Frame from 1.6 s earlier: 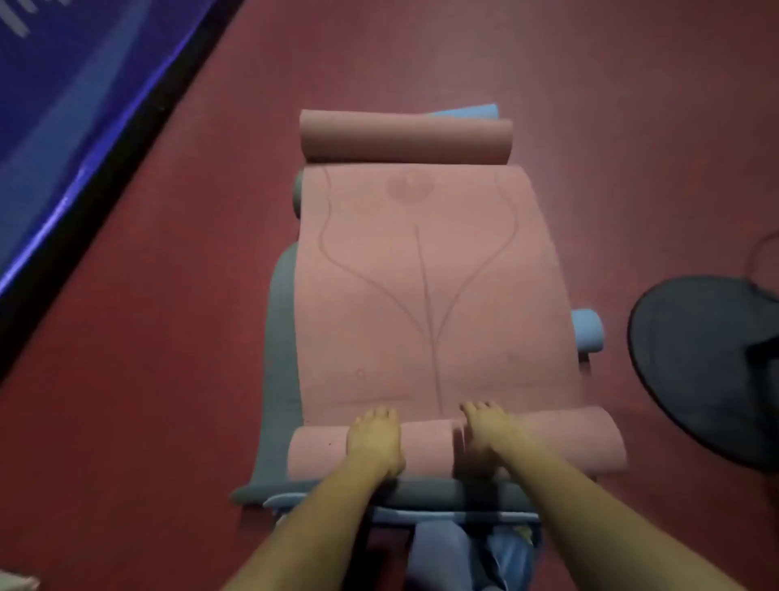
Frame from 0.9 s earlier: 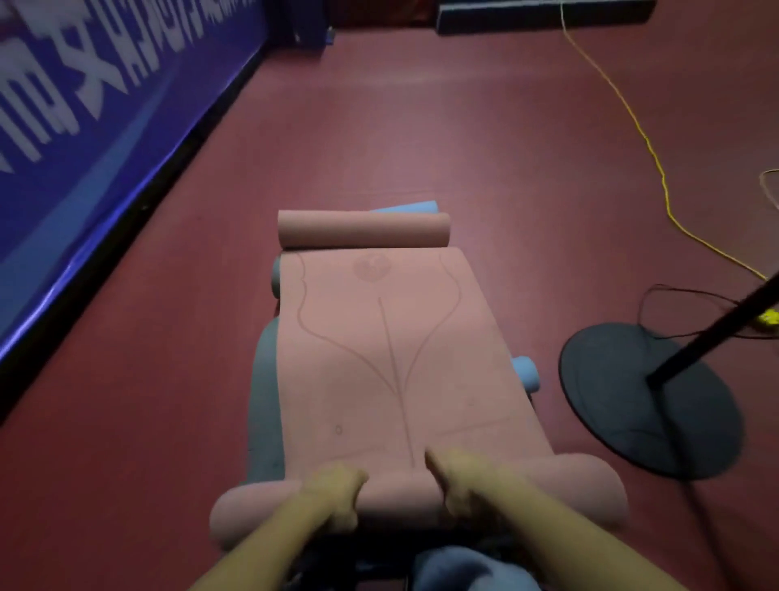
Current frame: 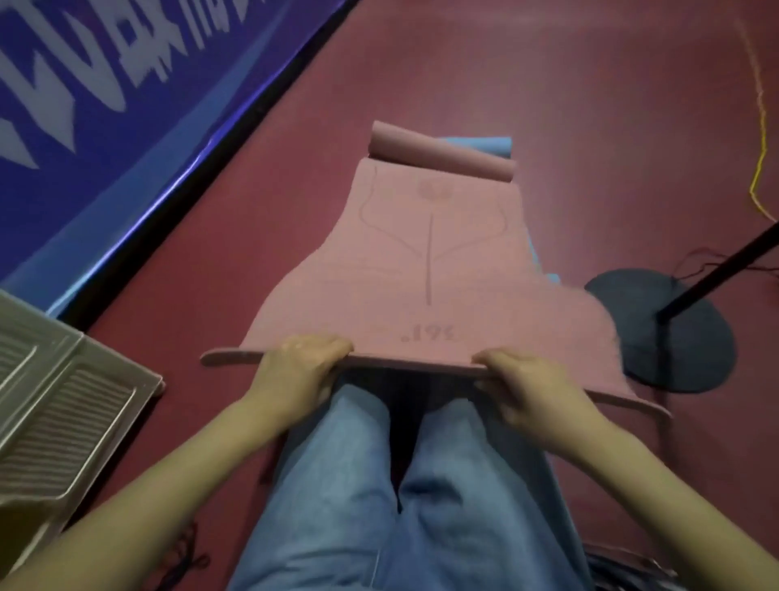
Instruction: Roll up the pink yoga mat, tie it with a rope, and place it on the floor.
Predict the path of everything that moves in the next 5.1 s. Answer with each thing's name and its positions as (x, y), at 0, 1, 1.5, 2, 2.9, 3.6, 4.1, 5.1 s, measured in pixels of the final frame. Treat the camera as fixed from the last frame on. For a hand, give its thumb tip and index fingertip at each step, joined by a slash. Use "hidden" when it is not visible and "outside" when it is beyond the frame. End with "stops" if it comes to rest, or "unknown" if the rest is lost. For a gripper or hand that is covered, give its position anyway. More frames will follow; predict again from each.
pink yoga mat: (430, 268) (444, 286) (432, 278) (425, 305) (424, 300) (424, 308) (429, 302) (427, 287)
left hand: (328, 369)/(334, 365) (384, 369)/(366, 373) (358, 363)/(352, 360) (356, 397)/(344, 401) (357, 385)/(350, 386) (358, 392)/(333, 399) (378, 403)/(363, 381) (378, 384)/(363, 353)
right hand: (485, 387)/(484, 372) (492, 411)/(502, 396) (493, 381)/(491, 376) (484, 407)/(489, 415) (492, 398)/(492, 398) (479, 420)/(496, 419) (491, 404)/(497, 405) (471, 367)/(490, 377)

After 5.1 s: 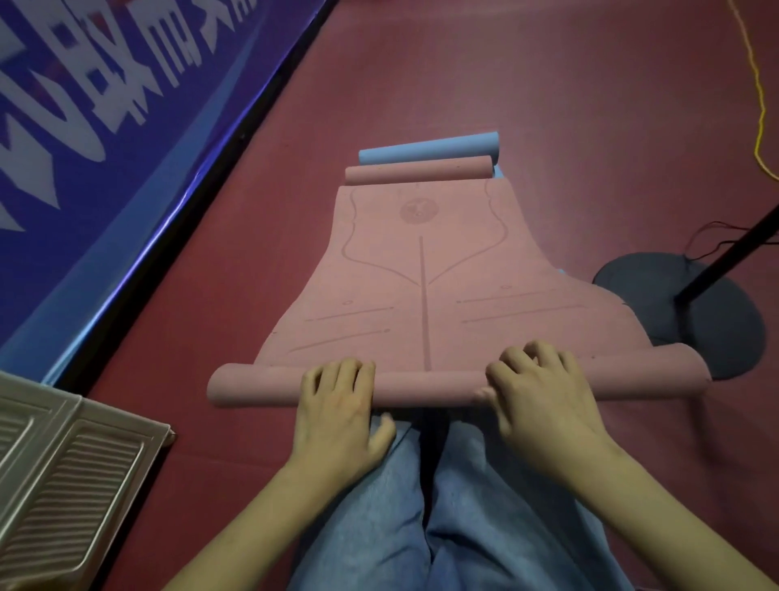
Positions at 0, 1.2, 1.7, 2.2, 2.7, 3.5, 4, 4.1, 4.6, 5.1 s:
pink yoga mat: (426, 305) (424, 313) (427, 307) (422, 315) (421, 338) (420, 315) (423, 339) (416, 348) (412, 336) (415, 324)
left hand: (385, 417)/(366, 383) (400, 381)/(374, 401) (409, 415)/(382, 377) (392, 446)/(385, 409) (388, 488)/(388, 440) (399, 443)/(391, 393) (392, 510)/(402, 460) (383, 535)/(393, 481) (392, 473)/(393, 430) (390, 453)/(393, 396)
right hand: (485, 391)/(507, 397) (488, 385)/(493, 383) (480, 368)/(501, 377) (471, 377)/(501, 396) (469, 522)/(501, 441) (469, 452)/(479, 394) (494, 476)/(497, 436) (481, 510)/(489, 444) (480, 467)/(464, 415) (450, 420)/(439, 377)

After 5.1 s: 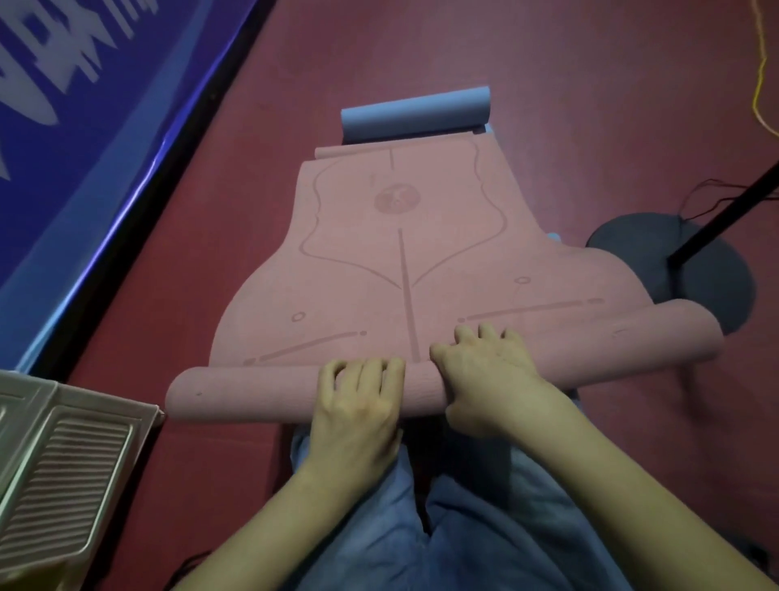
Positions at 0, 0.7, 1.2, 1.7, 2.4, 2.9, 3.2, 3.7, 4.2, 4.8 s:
pink yoga mat: (409, 295) (409, 314) (407, 319) (404, 301) (408, 285) (405, 273) (403, 270) (403, 260) (402, 331) (397, 308)
left hand: (386, 431)/(388, 372) (402, 440)/(406, 404) (401, 478)/(399, 412) (396, 433)/(397, 379) (365, 404)/(378, 355) (392, 375)/(387, 323) (377, 351)/(377, 314) (392, 355)/(381, 305) (393, 477)/(383, 428) (376, 444)/(380, 384)
right hand: (449, 395)/(436, 350) (490, 470)/(467, 422) (453, 444)/(437, 407) (477, 427)/(455, 385) (452, 385)/(438, 337) (448, 360)/(422, 316) (444, 365)/(423, 318) (460, 333)/(435, 299) (491, 467)/(455, 429) (441, 420)/(423, 369)

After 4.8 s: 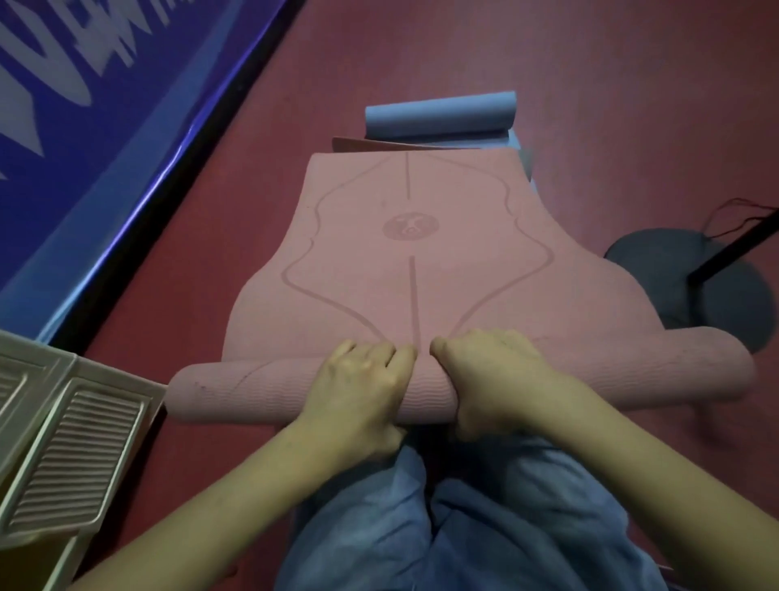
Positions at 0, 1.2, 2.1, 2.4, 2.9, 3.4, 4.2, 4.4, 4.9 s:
pink yoga mat: (416, 299) (423, 269) (421, 259) (412, 270) (407, 313) (407, 300) (411, 281) (414, 278) (417, 270)
left hand: (386, 431)/(394, 372) (423, 378)/(410, 323) (413, 349)/(404, 294) (400, 350)/(392, 307) (411, 468)/(399, 397) (386, 443)/(396, 374) (418, 394)/(407, 312) (410, 407)/(403, 303) (416, 374)/(417, 309)
right hand: (453, 413)/(439, 360) (462, 355)/(457, 317) (481, 350)/(472, 293) (472, 351)/(464, 296) (494, 468)/(466, 392) (484, 443)/(462, 374) (482, 392)/(448, 345) (472, 388)/(446, 334) (469, 368)/(456, 298)

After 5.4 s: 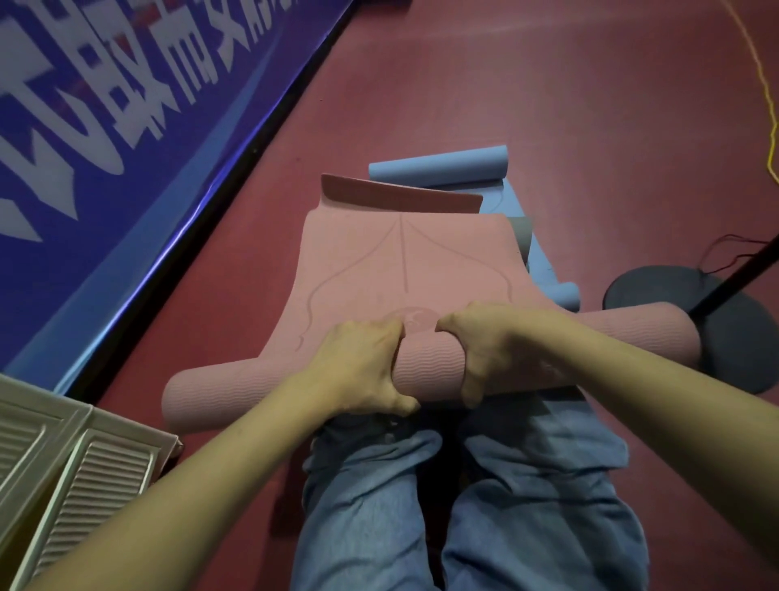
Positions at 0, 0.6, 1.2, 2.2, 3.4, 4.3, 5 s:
pink yoga mat: (416, 311) (414, 304) (416, 335) (429, 373) (442, 392) (434, 364) (417, 341)
left hand: (417, 402)/(397, 340) (404, 391)/(393, 339) (411, 468)/(404, 399) (410, 429)/(396, 364) (416, 472)/(397, 380) (419, 410)/(401, 352) (391, 383)/(380, 332)
right hand: (466, 404)/(440, 349) (456, 397)/(453, 336) (475, 466)/(455, 387) (463, 428)/(452, 352) (474, 448)/(458, 379) (485, 412)/(460, 343) (467, 373)/(456, 319)

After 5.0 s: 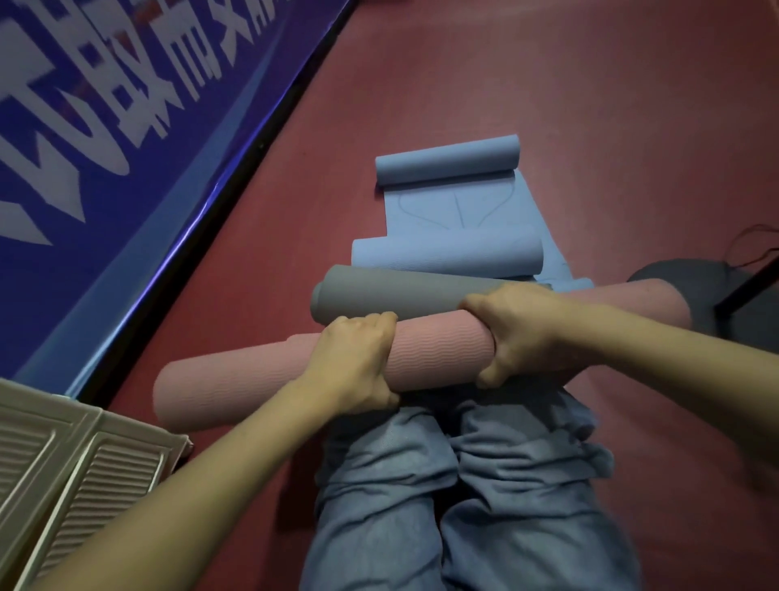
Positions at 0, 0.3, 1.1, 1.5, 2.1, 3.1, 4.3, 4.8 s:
pink yoga mat: (426, 351) (422, 377) (442, 459) (447, 437) (454, 429) (455, 403) (450, 364) (449, 424)
left hand: (399, 396)/(387, 342) (384, 436)/(376, 377) (414, 565)/(410, 454) (430, 521)/(414, 426) (423, 553)/(404, 418) (424, 465)/(409, 380) (436, 414)/(405, 347) (409, 502)/(400, 407)
right hand: (480, 386)/(468, 327) (492, 428)/(472, 353) (532, 553)/(485, 440) (516, 524)/(464, 414) (520, 501)/(482, 405) (489, 469)/(471, 378) (521, 417)/(481, 320) (525, 511)/(502, 393)

